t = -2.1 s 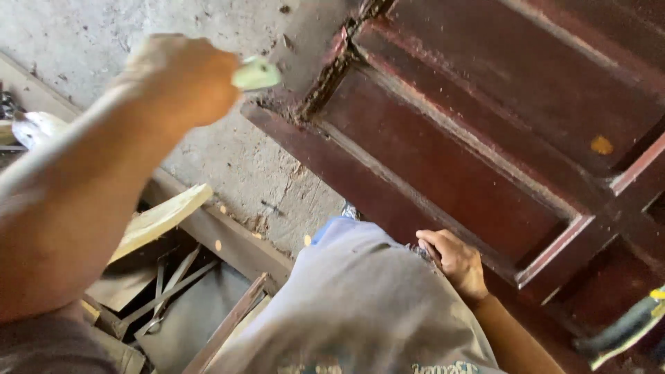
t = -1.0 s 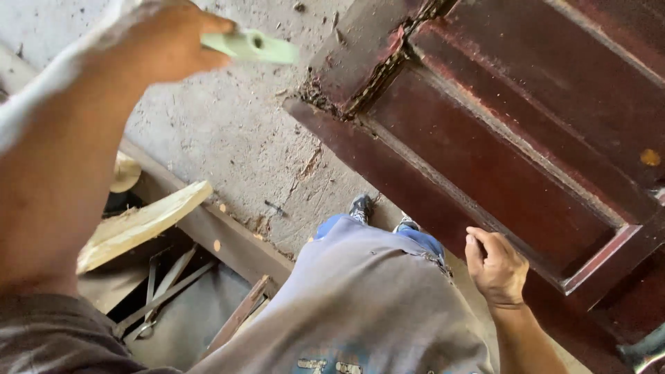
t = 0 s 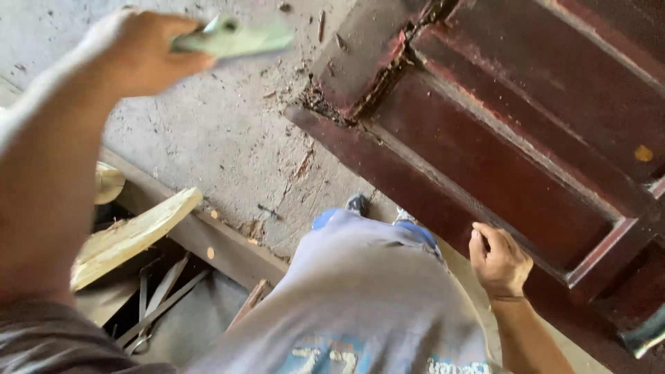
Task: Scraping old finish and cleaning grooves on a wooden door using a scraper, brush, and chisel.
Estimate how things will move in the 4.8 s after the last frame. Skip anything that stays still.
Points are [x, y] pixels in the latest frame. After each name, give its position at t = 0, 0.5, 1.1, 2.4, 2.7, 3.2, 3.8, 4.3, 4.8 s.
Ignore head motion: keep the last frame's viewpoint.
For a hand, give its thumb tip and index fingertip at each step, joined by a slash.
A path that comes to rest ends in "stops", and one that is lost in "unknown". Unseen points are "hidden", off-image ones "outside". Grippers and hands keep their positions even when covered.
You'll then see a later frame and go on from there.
pale green brush with blue bristles: [231, 38] [304, 35] [340, 32] [260, 67] [239, 70] [447, 97] [431, 59] [385, 105] [340, 91]
left hand: [217, 64]/[215, 37] [282, 46]/[280, 50] [319, 61]/[314, 55] [242, 93]/[245, 61] [225, 85]/[242, 64] [403, 116]/[430, 74] [401, 83]/[418, 41] [359, 114]/[365, 97] [315, 105]/[326, 85]

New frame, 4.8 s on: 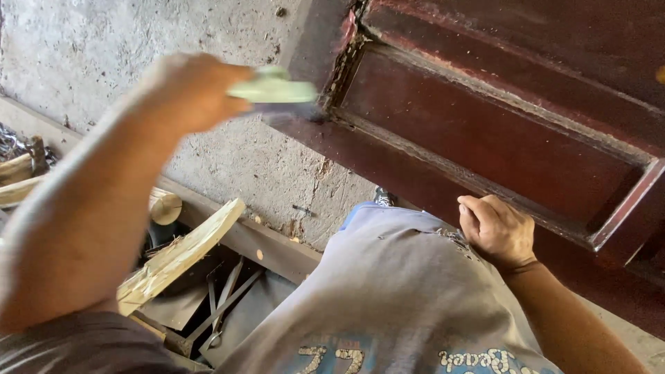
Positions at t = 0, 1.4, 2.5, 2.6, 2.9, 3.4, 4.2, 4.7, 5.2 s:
pale green brush with blue bristles: [270, 93] [287, 147] [522, 117] [467, 97] [464, 97] [403, 42] [559, 111] [380, 64] [433, 96]
left hand: [245, 112]/[259, 91] [255, 171]/[256, 167] [402, 206]/[406, 177] [411, 208]/[417, 179] [403, 202]/[408, 178] [321, 157]/[328, 137] [278, 139]/[284, 122] [302, 157]/[310, 142] [300, 162]/[306, 150]
right hand: [468, 201]/[462, 200] [438, 203]/[453, 184] [562, 137]/[571, 141] [504, 116]/[516, 97] [500, 128]/[515, 100] [427, 77]/[440, 47] [593, 138]/[592, 113] [430, 79]/[421, 58] [467, 122]/[458, 95]

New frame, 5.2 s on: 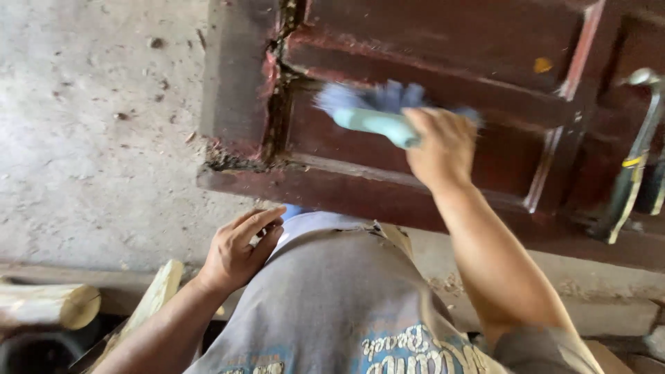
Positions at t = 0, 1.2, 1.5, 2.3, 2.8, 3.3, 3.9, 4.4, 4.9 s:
pale green brush with blue bristles: [379, 116] [323, 184] [380, 165] [269, 67] outside [216, 38] [340, 189] [489, 172] outside
left hand: [279, 225]/[282, 211] [213, 241]/[212, 222] [234, 227]/[237, 211] [319, 219]/[322, 200] [301, 224]/[301, 204] [299, 230]/[298, 211] [293, 219]/[279, 183] [363, 233]/[370, 200] [461, 249]/[462, 226]
right hand: [414, 132]/[405, 113] [354, 211]/[339, 190] [410, 194]/[396, 171] [333, 50]/[328, 44] outside [308, 15]/[284, 1] [387, 212]/[381, 178] [538, 218]/[562, 187] outside

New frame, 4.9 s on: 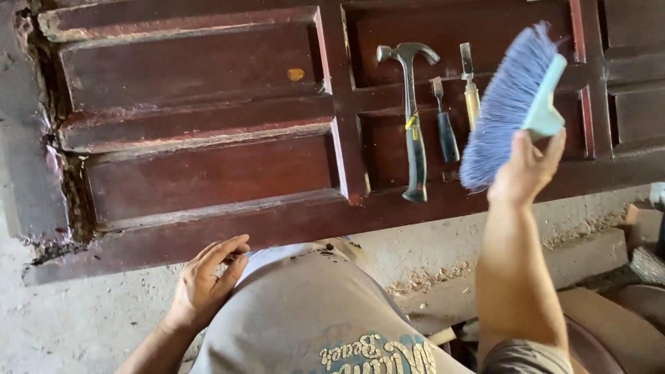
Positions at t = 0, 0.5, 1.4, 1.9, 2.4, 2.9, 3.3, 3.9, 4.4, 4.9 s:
pale green brush with blue bristles: [517, 104] [540, 113] [527, 130] stops
black-handled chisel: [445, 124] [445, 124] [445, 124] [445, 116] [310, 252] [233, 321] outside outside outside [179, 327]
left hand: [242, 262]/[244, 239] [256, 266]/[257, 246] [238, 270]/[241, 250] [242, 266]/[245, 248] [233, 268]/[259, 258] outside outside outside [89, 364]/[113, 348] [173, 329]/[175, 298]
right hand: [520, 135]/[552, 120] [505, 129]/[517, 118] [461, 114]/[480, 90] [439, 127]/[442, 101] [312, 259]/[285, 238] [230, 336]/[208, 312] outside outside [294, 228]/[291, 212] [434, 122]/[450, 102]

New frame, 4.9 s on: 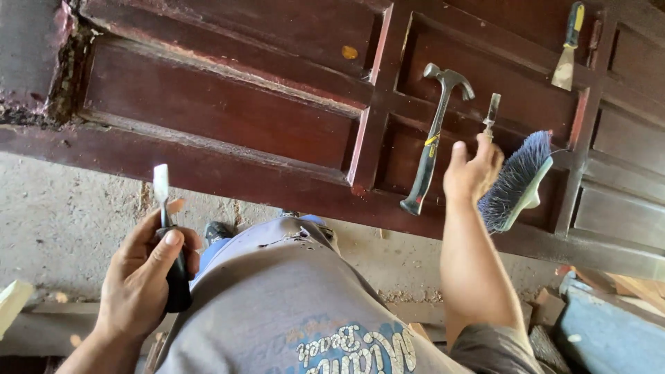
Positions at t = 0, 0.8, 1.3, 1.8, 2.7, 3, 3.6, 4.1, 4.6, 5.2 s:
black-handled chisel: [169, 239] [164, 275] [93, 316] [58, 346] [56, 362] [60, 357] [61, 362] [61, 368] [65, 366] [55, 364]
chisel with yellow wooden handle: [487, 135] [341, 228] [283, 252] [265, 266] [273, 262] [263, 272] [264, 274] [259, 274] [264, 269] [250, 270]
left hand: [175, 234]/[183, 206] [170, 285]/[170, 251] [95, 331]/[89, 294] [58, 363]/[48, 328] outside/[44, 344] [60, 371]/[51, 341] outside/[54, 343] outside/[57, 348] outside/[62, 347] outside/[49, 344]
right hand: [462, 146]/[481, 135] [316, 249]/[310, 224] [227, 285]/[222, 251] [196, 306]/[201, 278] [204, 303]/[212, 277] [194, 314]/[198, 288] [194, 317]/[197, 291] [189, 322]/[192, 294] [195, 322]/[202, 290] [177, 326]/[182, 294]

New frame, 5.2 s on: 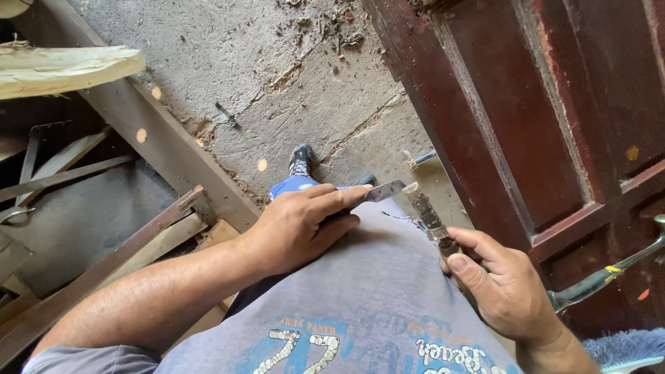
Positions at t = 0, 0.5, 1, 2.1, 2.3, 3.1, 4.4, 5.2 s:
black-handled chisel: [348, 206] [348, 213] [343, 215] [414, 176] [428, 182] [514, 204] [421, 247] [419, 249]
chisel with yellow wooden handle: [447, 245] [440, 252] [434, 246] [414, 212] [424, 217] [381, 190] [360, 235] [351, 237]
left hand: [353, 221]/[367, 190] [353, 226]/[366, 195] [354, 225]/[366, 198] [405, 183]/[432, 145] [420, 182]/[444, 152] [394, 180]/[414, 173] [366, 240]/[411, 206] [357, 244]/[399, 209]
right hand: [456, 262]/[446, 233] [446, 266]/[436, 237] [440, 262]/[433, 233] [446, 207]/[436, 184] [456, 172]/[439, 151] [525, 163]/[500, 153] [413, 236]/[392, 221] [413, 240]/[390, 217]

